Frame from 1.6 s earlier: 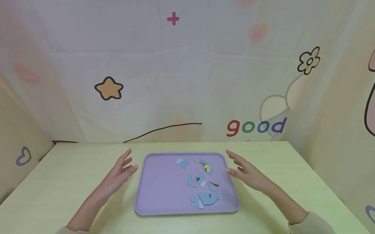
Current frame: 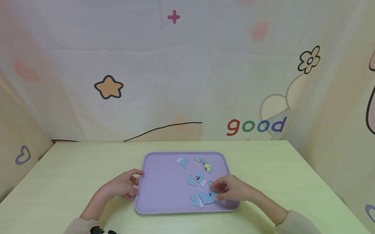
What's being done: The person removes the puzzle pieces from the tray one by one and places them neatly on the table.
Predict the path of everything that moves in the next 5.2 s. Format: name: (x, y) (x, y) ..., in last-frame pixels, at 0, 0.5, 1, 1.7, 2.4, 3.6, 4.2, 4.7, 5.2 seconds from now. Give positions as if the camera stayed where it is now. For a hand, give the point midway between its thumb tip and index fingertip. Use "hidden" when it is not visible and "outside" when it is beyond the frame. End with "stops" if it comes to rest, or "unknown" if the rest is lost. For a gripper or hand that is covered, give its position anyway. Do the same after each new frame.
large blue puzzle piece with a dark spot: (207, 197) (209, 197) (209, 196) (210, 193) (225, 176) (237, 161) stops
right hand: (213, 188) (214, 191) (215, 191) (216, 187) (229, 173) (240, 158) (242, 160) (231, 166) (209, 181)

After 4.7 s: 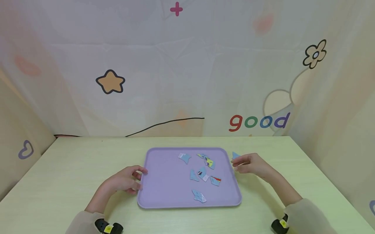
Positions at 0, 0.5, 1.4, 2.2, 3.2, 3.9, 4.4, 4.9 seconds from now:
pointed blue puzzle piece with white markings: (199, 196) (199, 196) (199, 196) (196, 195) (197, 195) (216, 178) (237, 167) (243, 169)
right hand: (233, 163) (212, 177) (200, 190) (199, 191) (200, 192) (216, 175) (234, 165) (241, 166)

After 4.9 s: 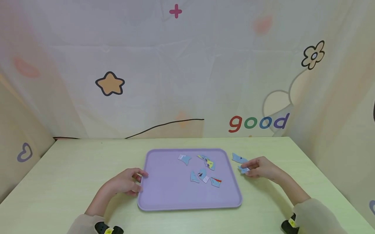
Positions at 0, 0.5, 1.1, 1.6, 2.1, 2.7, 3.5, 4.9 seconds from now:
blue puzzle piece with a red stripe: (216, 182) (216, 182) (216, 182) (216, 182) (216, 182) (215, 182) (213, 183) (238, 169)
right hand: (241, 167) (243, 167) (235, 168) (222, 170) (217, 175) (217, 178) (216, 177) (237, 166)

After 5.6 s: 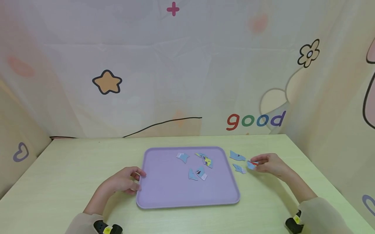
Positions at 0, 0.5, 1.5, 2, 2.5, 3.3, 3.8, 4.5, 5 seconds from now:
right hand: (250, 162) (251, 164) (252, 163) (241, 164) (224, 165) (205, 167) (203, 168) (204, 170) (207, 168)

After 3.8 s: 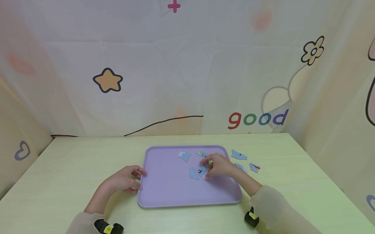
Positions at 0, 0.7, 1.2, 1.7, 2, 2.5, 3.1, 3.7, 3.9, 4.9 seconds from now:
blue puzzle piece with a white end and dark mark: (203, 172) (205, 172) (208, 173) (210, 173) (215, 172) (229, 170) (244, 175) (248, 180) stops
right hand: (204, 167) (205, 169) (208, 167) (211, 167) (217, 166) (228, 164) (242, 168) (246, 173) stops

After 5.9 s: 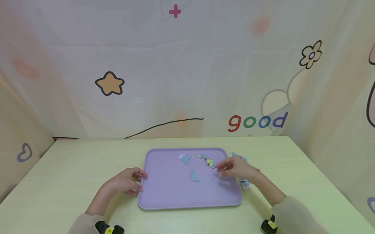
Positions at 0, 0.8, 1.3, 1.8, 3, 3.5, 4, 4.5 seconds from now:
small plain blue puzzle piece: (194, 176) (194, 176) (194, 176) (193, 174) (199, 174) (207, 173) (223, 169) (239, 173)
right hand: (218, 168) (197, 169) (195, 170) (195, 172) (199, 170) (208, 168) (223, 165) (237, 167)

